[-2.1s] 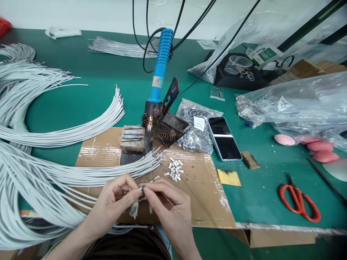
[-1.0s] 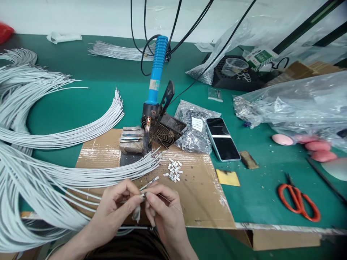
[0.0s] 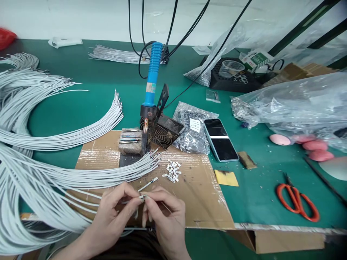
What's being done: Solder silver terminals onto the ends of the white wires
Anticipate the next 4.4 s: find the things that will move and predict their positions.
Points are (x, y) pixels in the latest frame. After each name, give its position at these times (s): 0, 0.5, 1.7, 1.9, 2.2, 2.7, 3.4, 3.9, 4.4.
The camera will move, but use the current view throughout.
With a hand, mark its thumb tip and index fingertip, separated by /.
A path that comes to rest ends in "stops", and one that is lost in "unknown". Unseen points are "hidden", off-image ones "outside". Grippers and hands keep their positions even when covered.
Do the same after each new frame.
white wire: (136, 200) (134, 197) (142, 202) (141, 198) (123, 205) (124, 207) (127, 188) (126, 188) (125, 192)
silver terminal: hidden hidden hidden hidden hidden hidden (177, 175) (178, 176) (140, 185)
thin solder wire: (167, 209) (164, 206) (178, 210) (170, 206) (177, 203) (188, 197) (199, 191) (197, 191) (167, 203)
left hand: (138, 196)/(139, 207) (135, 195)/(140, 203) (136, 202)/(143, 209) (136, 198)/(141, 209) (139, 189)/(138, 197) (141, 199)/(136, 205) (140, 181)/(134, 186) (141, 181)/(134, 187) (140, 183)/(134, 190)
right hand: (145, 197)/(142, 198) (144, 195)/(139, 198) (147, 200)/(144, 204) (146, 196)/(143, 203) (144, 197)/(138, 196) (145, 193)/(147, 207) (179, 175)/(179, 175) (178, 177)/(177, 176) (141, 188)/(138, 181)

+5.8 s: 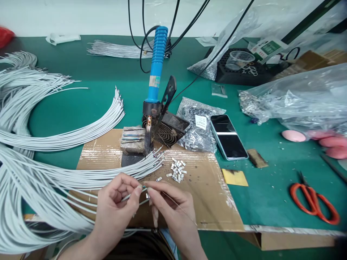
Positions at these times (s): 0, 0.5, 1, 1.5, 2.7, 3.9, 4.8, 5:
white wire: (127, 197) (129, 198) (129, 199) (128, 193) (130, 191) (129, 196) (127, 192) (127, 191)
right hand: (147, 189)/(142, 185) (147, 187)/(140, 191) (156, 190)/(149, 191) (152, 185)/(149, 184) (148, 186)/(146, 183) (147, 186)/(140, 188) (147, 187)/(144, 188) (147, 187)/(144, 187)

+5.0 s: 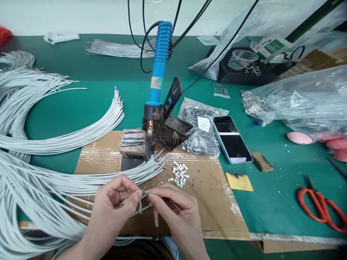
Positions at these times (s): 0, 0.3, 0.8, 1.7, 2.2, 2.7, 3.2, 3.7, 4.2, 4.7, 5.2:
white wire: (127, 200) (126, 200) (126, 200) (129, 194) (129, 176) (131, 169) stops
silver terminal: (146, 193) (147, 194) (147, 197) (152, 188) (146, 167) (150, 163) stops
thin solder wire: (181, 212) (181, 212) (185, 205) (181, 210) (175, 193) (176, 191) (176, 193) (176, 193) (178, 196) (173, 193) (174, 193)
left hand: (146, 192)/(137, 198) (147, 192)/(136, 199) (147, 193)/(139, 198) (148, 188)/(143, 194) (144, 171)/(139, 174) (148, 163)/(144, 167) (146, 163)/(141, 167) (147, 163)/(142, 167) (143, 163)/(141, 169) (146, 163)/(142, 168) (146, 162)/(141, 167)
right hand: (148, 195)/(145, 195) (148, 195)/(144, 196) (160, 188)/(156, 188) (165, 184)/(151, 180) (168, 174)/(165, 188) (159, 169)/(160, 179) (158, 170)/(159, 179) (157, 170)/(158, 178) (159, 172)/(160, 177) (157, 173)/(157, 177) (156, 172)/(156, 177)

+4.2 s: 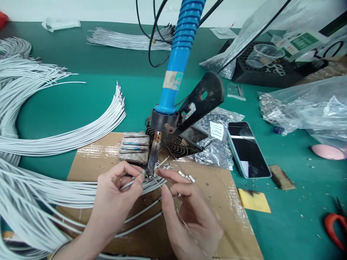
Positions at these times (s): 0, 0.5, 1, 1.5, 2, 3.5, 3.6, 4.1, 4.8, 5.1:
thin solder wire: (185, 225) (180, 221) (181, 221) (181, 221) (181, 220) (180, 218) (181, 218) (179, 216) stops
left hand: (143, 175)/(140, 183) (147, 177)/(142, 182) (147, 176)/(141, 182) (147, 177)/(141, 183) stops
right hand: (163, 189)/(163, 197) (160, 190)/(160, 197) (159, 189)/(159, 196) (159, 188)/(159, 196) (159, 187)/(159, 196) (159, 188)/(159, 196) (159, 188)/(159, 196) (158, 187)/(158, 195) (158, 186)/(158, 194) (158, 185)/(157, 192)

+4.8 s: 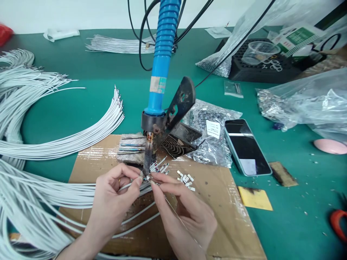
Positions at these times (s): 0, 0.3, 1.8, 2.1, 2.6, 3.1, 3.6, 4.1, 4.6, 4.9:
white wire: (125, 186) (125, 186) (125, 186) (125, 187) (132, 198) (129, 234) (135, 237) hidden hidden hidden
silver terminal: (147, 178) (147, 177) (147, 178) (147, 178) (148, 194) (148, 219) (163, 230) hidden hidden hidden
thin solder wire: (176, 214) (174, 212) (174, 213) (175, 215) (181, 222) (188, 247) (215, 227) (225, 224) (225, 227) (208, 234)
white wire with silver terminal: (142, 211) (142, 211) (142, 211) (142, 211) (142, 211) (142, 211) (142, 211) (145, 258) outside hidden
white wire: hidden hidden hidden hidden hidden hidden hidden hidden (123, 241) (136, 254)
left hand: (146, 179)/(139, 184) (145, 178)/(139, 184) (145, 178)/(142, 184) (144, 178)/(141, 185) (143, 193)/(139, 200) (142, 228)/(135, 233) (130, 233)/(135, 241) (104, 218)/(103, 202) (107, 256)/(108, 244) (158, 258)/(158, 259)
right hand: (155, 185)/(154, 192) (155, 185)/(153, 191) (154, 184)/(152, 191) (154, 185)/(152, 193) (158, 188)/(156, 201) (155, 206)/(158, 227) (238, 218)/(188, 201) (233, 207)/(195, 201) (236, 210)/(195, 207) (199, 214)/(181, 218)

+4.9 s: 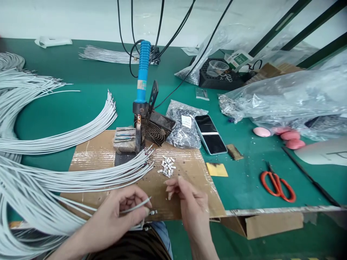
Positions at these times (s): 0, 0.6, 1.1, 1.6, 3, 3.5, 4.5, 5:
thin solder wire: (183, 188) (168, 198) (167, 198) (170, 200) (169, 199) (162, 213) (180, 206) (187, 204)
white wire: (133, 209) (134, 205) (134, 196) (136, 199) (134, 197) (137, 193) (124, 205) (126, 194)
left hand: (149, 207)/(149, 211) (147, 200)/(140, 208) (141, 191)/(137, 206) (143, 194)/(139, 207) (137, 195)/(140, 205) (138, 189)/(139, 197) (144, 198)/(136, 204) (142, 189)/(136, 191)
right hand: (177, 177)/(166, 184) (141, 193)/(147, 207) (144, 188)/(138, 191) (145, 194)/(141, 192) (143, 193)/(142, 194) (143, 194)/(137, 198) (158, 184)/(168, 205) (168, 178)/(165, 177)

